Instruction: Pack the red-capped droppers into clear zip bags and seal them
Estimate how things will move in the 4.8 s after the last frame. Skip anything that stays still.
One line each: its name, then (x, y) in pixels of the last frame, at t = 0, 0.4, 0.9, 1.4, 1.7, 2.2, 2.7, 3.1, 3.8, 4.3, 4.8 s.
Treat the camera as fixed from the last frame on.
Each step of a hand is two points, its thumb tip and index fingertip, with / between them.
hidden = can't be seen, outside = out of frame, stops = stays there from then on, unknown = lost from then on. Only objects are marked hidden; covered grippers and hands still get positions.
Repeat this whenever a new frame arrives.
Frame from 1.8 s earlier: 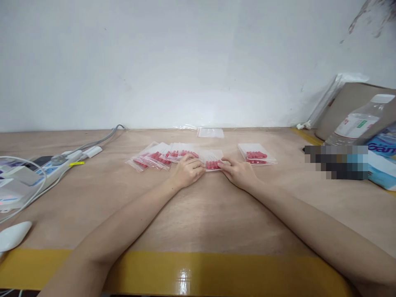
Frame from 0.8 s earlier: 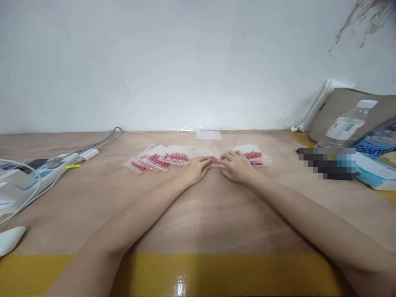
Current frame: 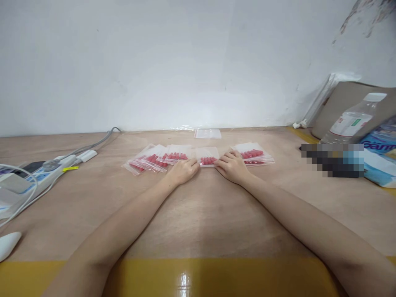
clear zip bag of red-capped droppers: (208, 158) (205, 156) (210, 158) (209, 160) (222, 153) (246, 150) stops
clear zip bag of red-capped droppers: (177, 153) (177, 153) (177, 153) (177, 153) (178, 155) (201, 158) stops
left hand: (198, 166)/(196, 168) (199, 166)/(195, 169) (200, 165)/(195, 169) (202, 167)/(200, 170) (190, 165)/(187, 153) (205, 170)/(204, 162) (198, 170)/(200, 167) (198, 168)/(196, 164) (195, 164)/(196, 166) stops
right hand: (215, 164)/(215, 165) (202, 164)/(204, 168) (224, 162)/(225, 167) (218, 166)/(214, 161) (234, 154)/(223, 151) (251, 159)/(249, 149) (212, 167)/(211, 168) (217, 165)/(211, 163) (219, 162)/(219, 164) (201, 164)/(201, 166) (203, 164)/(203, 164)

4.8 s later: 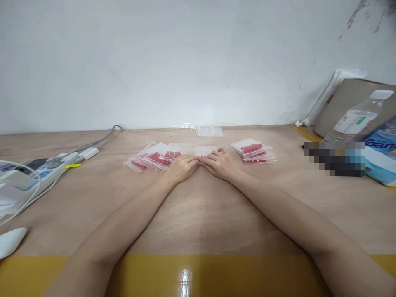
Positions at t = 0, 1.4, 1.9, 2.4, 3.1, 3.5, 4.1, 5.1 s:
clear zip bag of red-capped droppers: (204, 154) (205, 156) (207, 157) (221, 149) (246, 147) (247, 150) stops
clear zip bag of red-capped droppers: (173, 153) (173, 153) (173, 153) (173, 152) (203, 157) (205, 156) stops
left hand: (197, 162)/(199, 163) (202, 163)/(202, 164) (196, 163)/(197, 165) (190, 160)/(187, 153) (208, 170)/(207, 156) (204, 169)/(205, 162) (205, 168)/(207, 165) (209, 166)/(207, 168)
right hand: (205, 162)/(204, 162) (217, 161)/(218, 163) (217, 166)/(215, 160) (227, 156)/(220, 153) (230, 167)/(228, 160) (215, 163)/(213, 165) (223, 162)/(216, 163) (212, 165)/(211, 166)

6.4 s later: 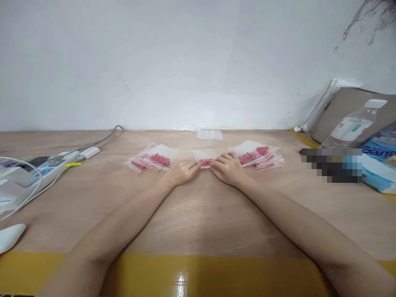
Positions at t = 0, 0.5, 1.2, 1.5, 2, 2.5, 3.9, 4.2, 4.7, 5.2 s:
clear zip bag of red-capped droppers: (205, 159) (202, 158) (208, 154) (241, 153) stops
clear zip bag of red-capped droppers: (162, 157) (162, 157) (162, 157) (162, 157) (207, 159) (203, 159) (204, 159) (203, 159) (202, 160) (217, 155)
left hand: (199, 168)/(200, 168) (199, 169)/(199, 169) (195, 168)/(193, 153) (175, 161)/(166, 158) (207, 156)/(203, 152) (199, 172)/(204, 167) (210, 166)/(210, 169) (195, 168)/(196, 168) (194, 170)/(197, 170) (173, 164)/(169, 158)
right hand: (213, 166)/(213, 166) (204, 166)/(205, 167) (226, 155)/(224, 159) (253, 158)/(255, 158) (213, 173)/(211, 167) (219, 168)/(215, 169) (218, 165)/(217, 167) (222, 164)/(219, 167) (210, 172)/(204, 163) (224, 159)/(216, 156)

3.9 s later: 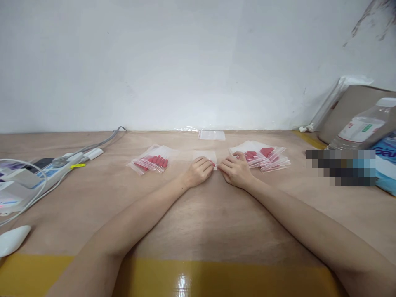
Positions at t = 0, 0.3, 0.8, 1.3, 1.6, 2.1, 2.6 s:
clear zip bag of red-capped droppers: (207, 160) (206, 160) (205, 161) (221, 156) (246, 155) stops
clear zip bag of red-capped droppers: (160, 158) (160, 158) (160, 158) (159, 157) (174, 159) (200, 161) (201, 161)
left hand: (213, 168)/(213, 170) (198, 170)/(199, 170) (197, 172)/(200, 171) (175, 165)/(172, 159) (192, 168)/(188, 162) (201, 177)/(203, 161) (197, 169)/(202, 164)
right hand: (222, 166)/(220, 169) (225, 166)/(222, 168) (213, 173)/(207, 164) (228, 160)/(219, 157) (257, 164)/(247, 158) (211, 173)/(208, 170) (212, 170)/(209, 169)

